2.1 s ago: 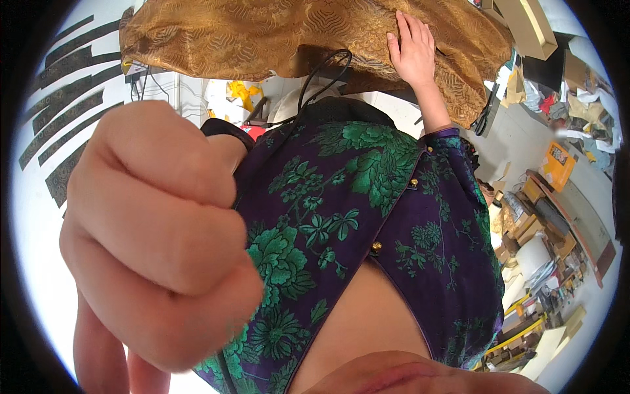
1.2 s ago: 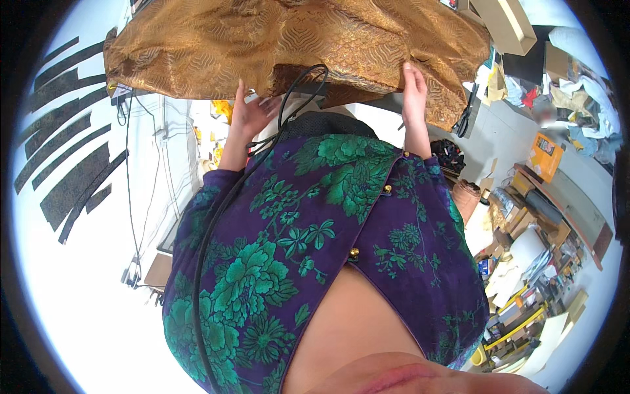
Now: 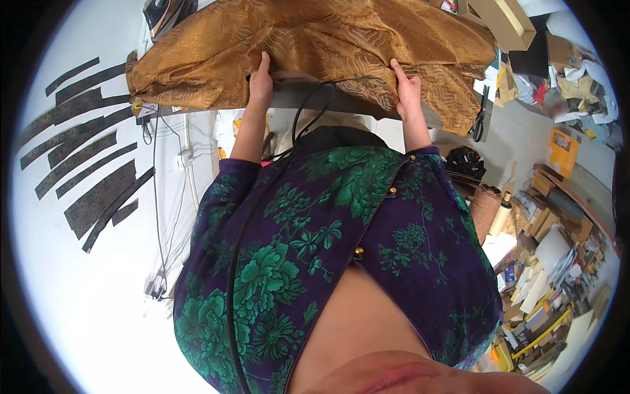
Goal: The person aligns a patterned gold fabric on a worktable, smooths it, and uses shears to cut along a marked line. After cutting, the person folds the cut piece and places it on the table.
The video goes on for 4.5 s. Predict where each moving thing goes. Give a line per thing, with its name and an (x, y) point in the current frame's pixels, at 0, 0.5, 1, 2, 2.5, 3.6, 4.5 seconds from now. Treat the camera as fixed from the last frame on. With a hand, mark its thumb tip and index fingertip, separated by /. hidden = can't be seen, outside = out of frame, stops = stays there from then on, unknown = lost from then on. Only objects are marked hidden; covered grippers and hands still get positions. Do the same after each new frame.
gold patterned fabric: (315, 47) (306, 61) (306, 55) (300, 56) (303, 65) (306, 66) (302, 73)
left hand: (265, 53)/(273, 62) (253, 79)/(254, 74) (265, 83)/(264, 104) (252, 94)/(252, 91) (270, 106)/(269, 105) (229, 71)/(229, 81) (249, 106)/(249, 108)
right hand: (395, 61)/(392, 62) (417, 59)/(417, 58) (410, 49)/(436, 41) (360, 76)/(349, 55) (384, 108)/(374, 96) (374, 56)/(378, 61) (373, 63)/(376, 67)

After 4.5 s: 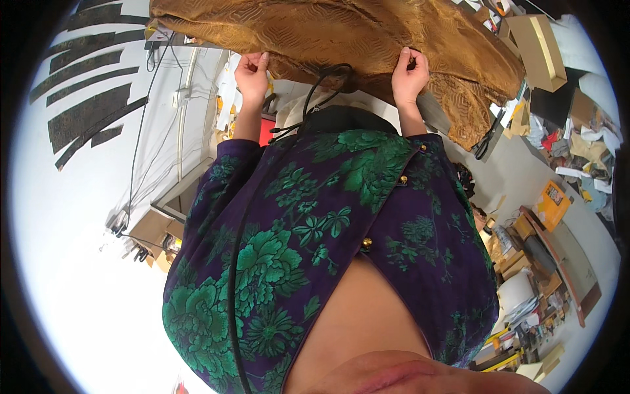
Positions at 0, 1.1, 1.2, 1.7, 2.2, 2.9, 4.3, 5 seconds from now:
gold patterned fabric: (330, 37) (332, 37) (331, 37) (338, 33) (337, 28) (322, 30) (380, 36) (380, 32)
left hand: (265, 54)/(263, 56) (262, 7)/(255, 19) (260, 4)/(252, 16) (286, 15)/(276, 5) (313, 57)/(325, 39) (268, 58)/(263, 52) (320, 66)/(355, 31) (327, 54)/(359, 21)
right hand: (406, 50)/(407, 54) (403, 42)/(404, 47) (404, 40)/(407, 44) (405, 36)/(408, 40) (348, 62)/(341, 49) (347, 64)/(340, 49) (420, 52)/(438, 78) (450, 62)/(444, 69)

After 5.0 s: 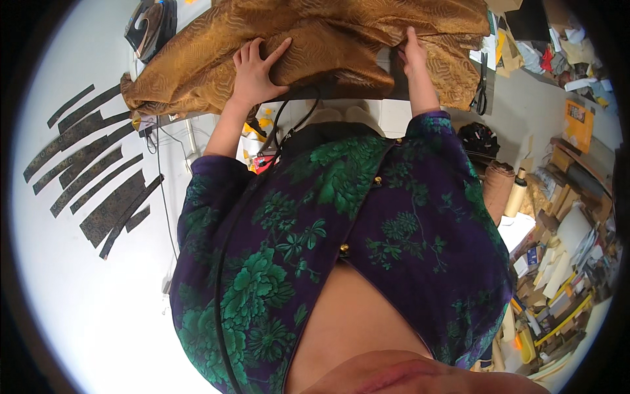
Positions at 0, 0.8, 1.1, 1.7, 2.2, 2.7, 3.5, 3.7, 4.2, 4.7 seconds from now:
gold patterned fabric: (310, 44) (334, 59) (334, 59) (334, 59) (334, 59) (334, 59) (313, 56) (313, 56) (310, 54) (306, 52)
black tailor's shears: (480, 89) (481, 84) (480, 80) (502, 99) (359, 142) (352, 131) (357, 134) stops
left hand: (285, 83)/(292, 42) (296, 77)/(291, 37) (299, 70)/(280, 35) (300, 72)/(295, 32) (300, 69)/(303, 36) (302, 65)/(307, 37) (325, 95)/(334, 94) stops
right hand: (408, 30)/(408, 39) (470, 94)/(481, 93) (469, 91)/(479, 92) (495, 96)/(506, 95) (355, 153)/(345, 147) (340, 137)/(331, 129) (344, 147)/(337, 139) stops

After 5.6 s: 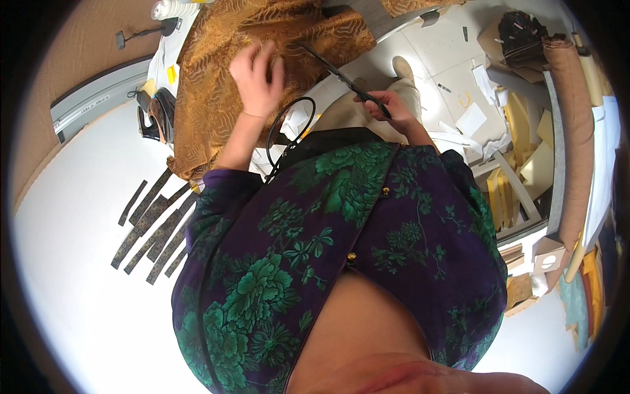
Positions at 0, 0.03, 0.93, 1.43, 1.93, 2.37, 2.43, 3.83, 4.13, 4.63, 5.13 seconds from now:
black tailor's shears: (348, 82) (347, 81) (351, 81) (346, 74) (340, 68) (339, 66) (339, 67) (321, 48) (322, 47) (325, 39) (322, 35)
left hand: (287, 62)/(275, 41) (278, 56)/(262, 33) unknown
right hand: (365, 103)/(355, 101) (365, 103)/(355, 101) (366, 101)/(356, 98) (361, 95)/(353, 93) (357, 88)/(350, 88) (360, 88)/(352, 88) (360, 89)/(352, 89) (340, 65)/(335, 70) (343, 69)/(339, 71) (348, 58)/(344, 63) (344, 40)/(343, 56)

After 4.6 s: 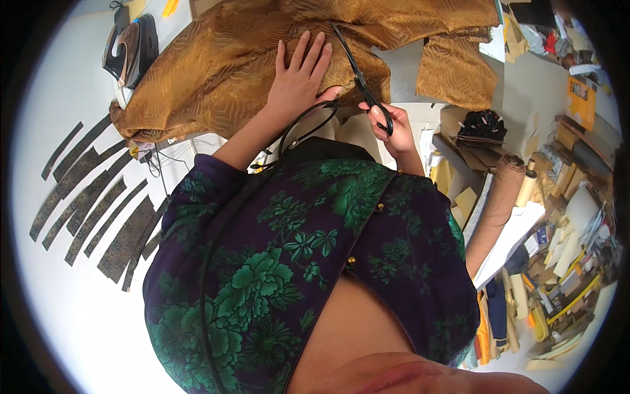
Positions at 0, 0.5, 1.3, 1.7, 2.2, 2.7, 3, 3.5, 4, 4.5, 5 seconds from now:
black tailor's shears: (361, 81) (365, 79) (356, 75) (381, 51) (375, 32) (368, 23) (367, 22) (362, 24) (348, 23) (338, 26) (342, 23)
left hand: (340, 89)/(329, 46) (341, 88)/(332, 46) (334, 95)/(324, 49) (329, 101)/(320, 51) (330, 106)/(321, 57) (332, 106)/(320, 61) (331, 105)/(320, 62) unknown
right hand: (373, 109)/(361, 106) (384, 98)/(368, 103) (374, 96)/(362, 106) (411, 54)/(403, 70) (405, 28)/(394, 40) (398, 19)/(390, 28) (398, 18)/(390, 27) (394, 19)/(385, 27) (380, 17)/(373, 26) (369, 15)/(365, 31) (370, 17)/(366, 27)

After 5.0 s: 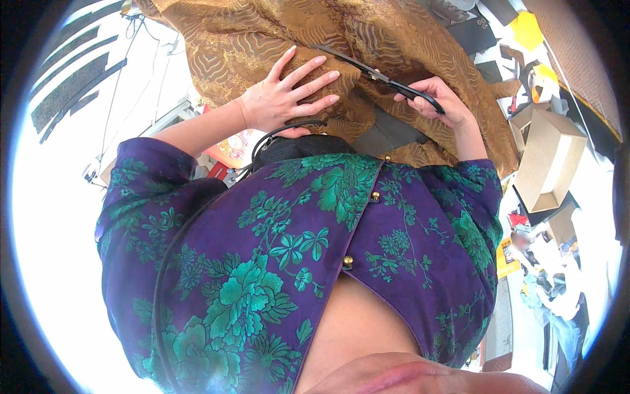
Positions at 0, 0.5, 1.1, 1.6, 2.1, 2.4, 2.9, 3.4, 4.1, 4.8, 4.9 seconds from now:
black tailor's shears: (386, 80) (379, 76) (373, 73) (373, 71) (374, 71) (367, 65) (368, 64) (366, 64) (347, 50) (332, 39) hidden
right hand: (410, 103)/(398, 100) (405, 99)/(394, 97) (396, 95)/(386, 94) (398, 94)/(388, 93) (402, 95)/(391, 93) (394, 85)/(381, 86) (395, 84)/(381, 86) (395, 84)/(381, 85) (378, 69)/(381, 78) (358, 57)/(358, 62) unknown

